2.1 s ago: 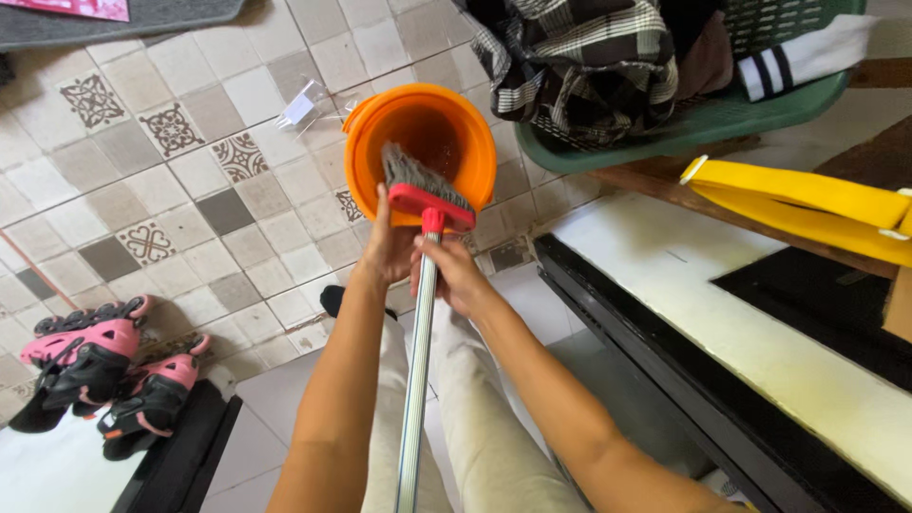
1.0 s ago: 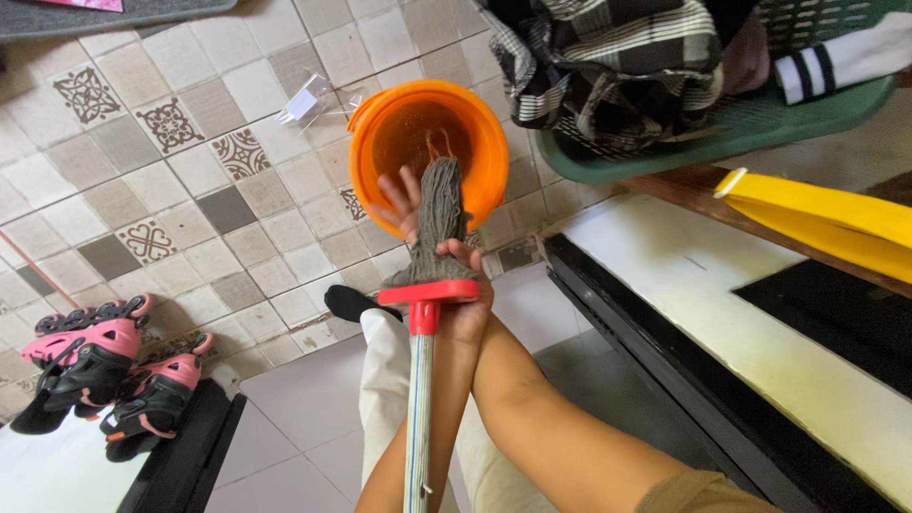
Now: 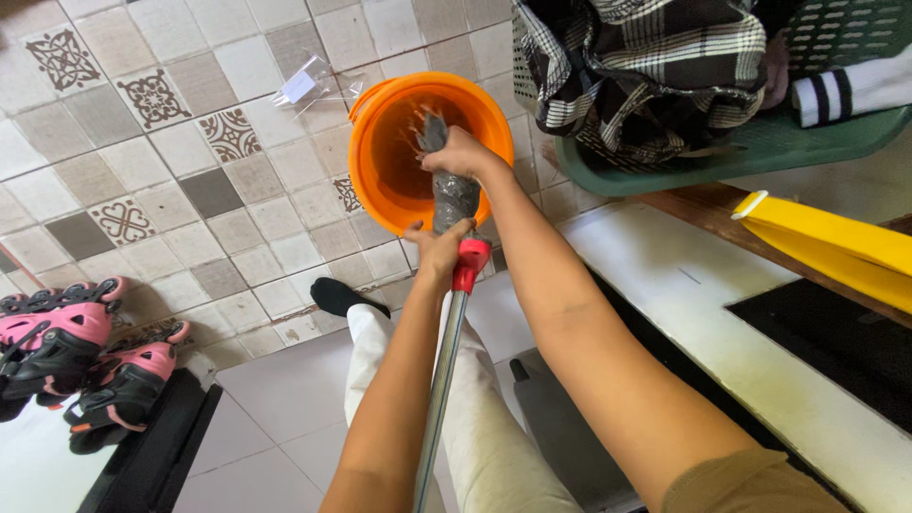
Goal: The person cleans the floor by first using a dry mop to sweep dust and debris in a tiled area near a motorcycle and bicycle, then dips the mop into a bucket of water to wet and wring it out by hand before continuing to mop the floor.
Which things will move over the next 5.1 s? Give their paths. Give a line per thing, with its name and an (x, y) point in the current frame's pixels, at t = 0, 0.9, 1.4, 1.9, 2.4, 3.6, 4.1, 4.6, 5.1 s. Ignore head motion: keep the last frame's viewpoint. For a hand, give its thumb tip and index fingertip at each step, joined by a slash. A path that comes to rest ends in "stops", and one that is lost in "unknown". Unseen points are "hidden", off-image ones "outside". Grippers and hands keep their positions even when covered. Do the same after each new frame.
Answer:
string mop with red head and long pale handle: (465, 278) (465, 269) (451, 290) (414, 360) (441, 343) (455, 281) (445, 280) (455, 292) (384, 297)
left hand: (468, 220)/(422, 219) (472, 193)/(441, 192) (428, 228)/(460, 223) (416, 296)/(445, 280) (414, 274)/(449, 266) (472, 208)/(434, 192) (462, 206)/(421, 189) (445, 215)/(425, 212) (288, 77)/(334, 111)
right hand: (425, 164)/(428, 152) (427, 131)/(442, 124) (469, 181)/(444, 178) (457, 164)/(420, 113) (479, 137)/(462, 164) (406, 129)/(416, 136) (408, 115)/(416, 126) (434, 170)/(441, 159) (334, 196)/(347, 185)

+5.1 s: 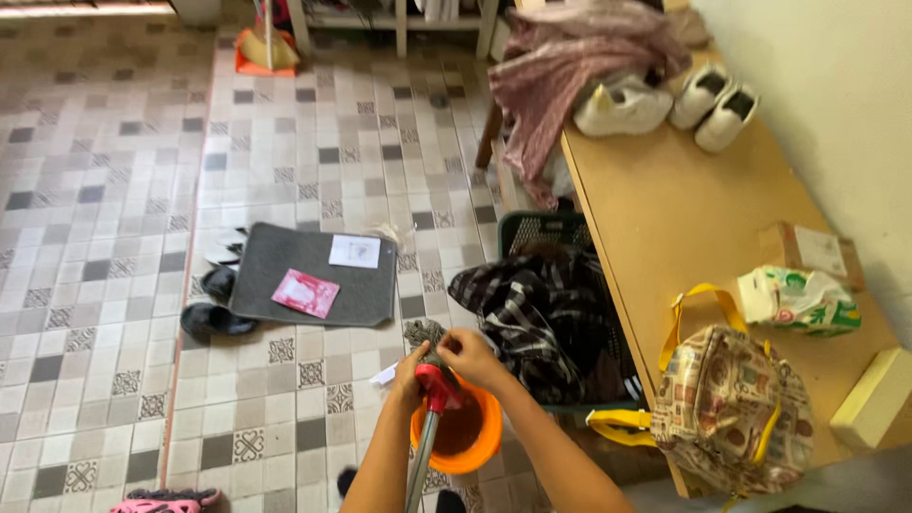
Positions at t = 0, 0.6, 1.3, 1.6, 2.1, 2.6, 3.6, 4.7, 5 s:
string mop with red head and long pale handle: (436, 399) (279, 302) (74, 205) (3, 162) outside outside outside outside outside
left hand: (425, 340)/(432, 351) (256, 256)/(266, 260) (14, 194)/(24, 186) outside outside outside outside outside outside
right hand: (438, 350)/(439, 350) (276, 295)/(306, 300) (79, 236)/(85, 243) outside/(1, 187) outside outside outside outside outside

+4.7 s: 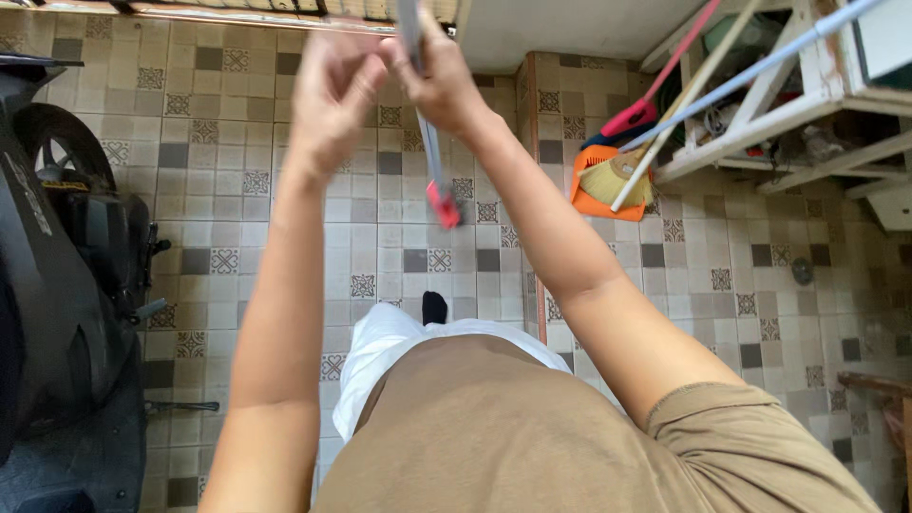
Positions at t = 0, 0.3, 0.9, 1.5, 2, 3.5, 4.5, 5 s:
string mop with red head and long pale handle: (428, 128) outside outside outside outside outside outside outside
left hand: (378, 71)/(371, 49) outside outside outside outside outside outside outside
right hand: (385, 42)/(394, 22) outside outside outside outside outside outside outside

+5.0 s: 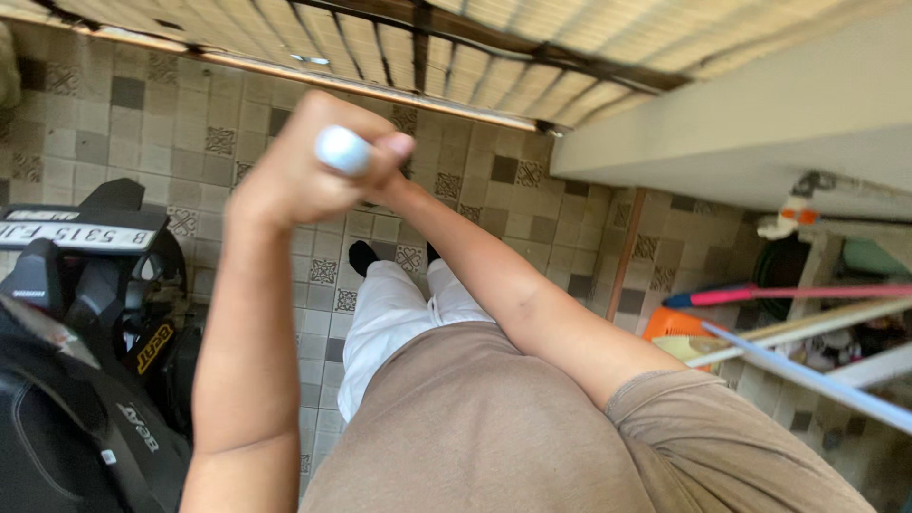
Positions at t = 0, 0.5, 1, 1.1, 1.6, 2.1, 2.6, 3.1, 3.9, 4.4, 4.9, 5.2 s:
string mop with red head and long pale handle: (346, 151) (515, 205) (469, 226) (428, 237) (353, 295) (534, 310) (526, 322) (435, 332) (532, 340) (402, 377) (298, 398) (353, 423)
left hand: (407, 147)/(377, 174) (503, 190)/(494, 213) (452, 224)/(435, 249) (414, 242)/(395, 272) (408, 341)/(382, 350) (547, 351)/(525, 358) (517, 352)/(535, 353) (487, 391)/(493, 387) (518, 385)/(521, 385) (359, 436)/(366, 436) (306, 503)/(310, 494) outside
right hand: (334, 164)/(333, 160) (499, 206)/(499, 200) (451, 208)/(459, 214) (406, 217)/(416, 220) (337, 267)/(332, 265) (507, 280)/(512, 281) (494, 296)/(492, 288) (384, 299)/(381, 290) (504, 317)/(507, 313) (388, 338)/(400, 344) (283, 346)/(271, 337) (345, 384)/(342, 372)

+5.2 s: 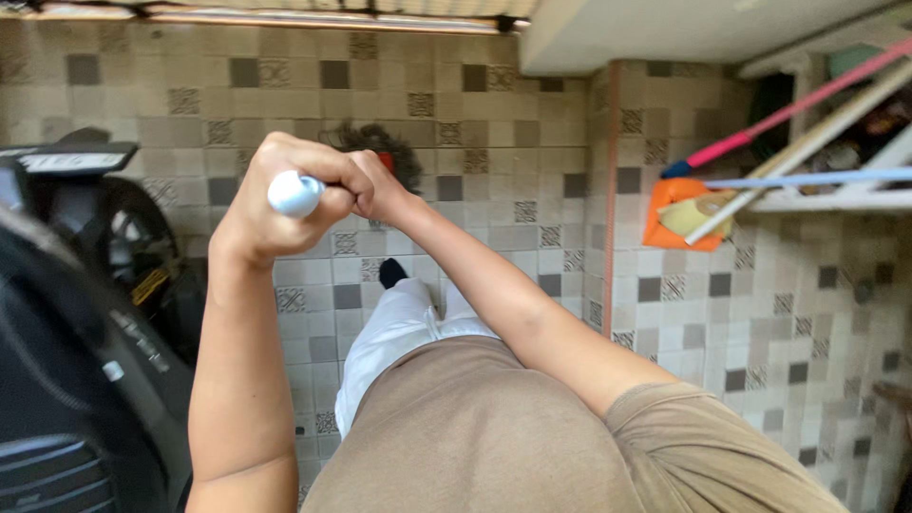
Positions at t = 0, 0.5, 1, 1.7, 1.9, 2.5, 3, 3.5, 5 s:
string mop with red head and long pale handle: (339, 177) (533, 194) (391, 199) (373, 205) (469, 214) (522, 241) (314, 313) (358, 300) (325, 317)
left hand: (342, 199)/(358, 199) (515, 225)/(528, 226) (352, 211)/(375, 213) (430, 234)/(429, 235) (473, 242)/(476, 247) (490, 277)/(495, 281) (289, 381)/(303, 375) (390, 361)/(397, 352) (370, 368)/(369, 364)
right hand: (334, 199)/(328, 181) (498, 194)/(509, 198) (367, 201)/(368, 199) (362, 223)/(352, 207) (429, 226)/(433, 213) (485, 226)/(497, 234) (291, 312)/(291, 306) (337, 286)/(334, 277) (297, 295)/(297, 301)

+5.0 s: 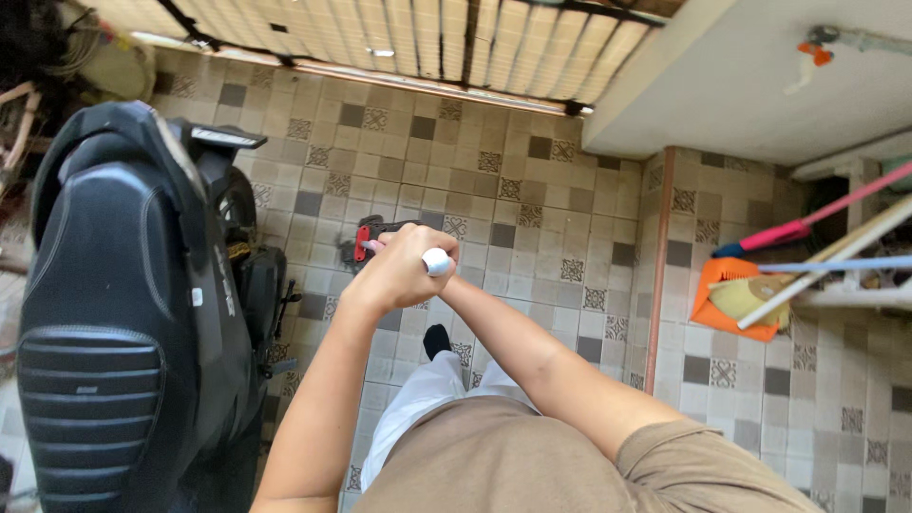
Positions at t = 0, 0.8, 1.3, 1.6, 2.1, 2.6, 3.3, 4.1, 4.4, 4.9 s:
string mop with red head and long pale handle: (406, 251) (560, 300) (449, 286) (397, 303) (498, 346) (598, 388) (378, 403) (476, 405) (560, 420) (412, 423)
left hand: (449, 265)/(447, 266) (538, 314)/(543, 318) (408, 292)/(416, 299) (424, 325)/(429, 326) (536, 408)/(544, 409) (582, 433)/(593, 436) (352, 472)/(366, 469) (446, 465)/(453, 463) (527, 470)/(534, 472) (362, 493)/(374, 490)
right hand: (378, 248)/(375, 256) (534, 300)/(543, 301) (428, 280)/(432, 284) (376, 311)/(372, 290) (464, 340)/(461, 333) (561, 368)/(572, 372) (349, 393)/(351, 385) (456, 381)/(455, 377) (532, 390)/(541, 398) (385, 392)/(395, 394)

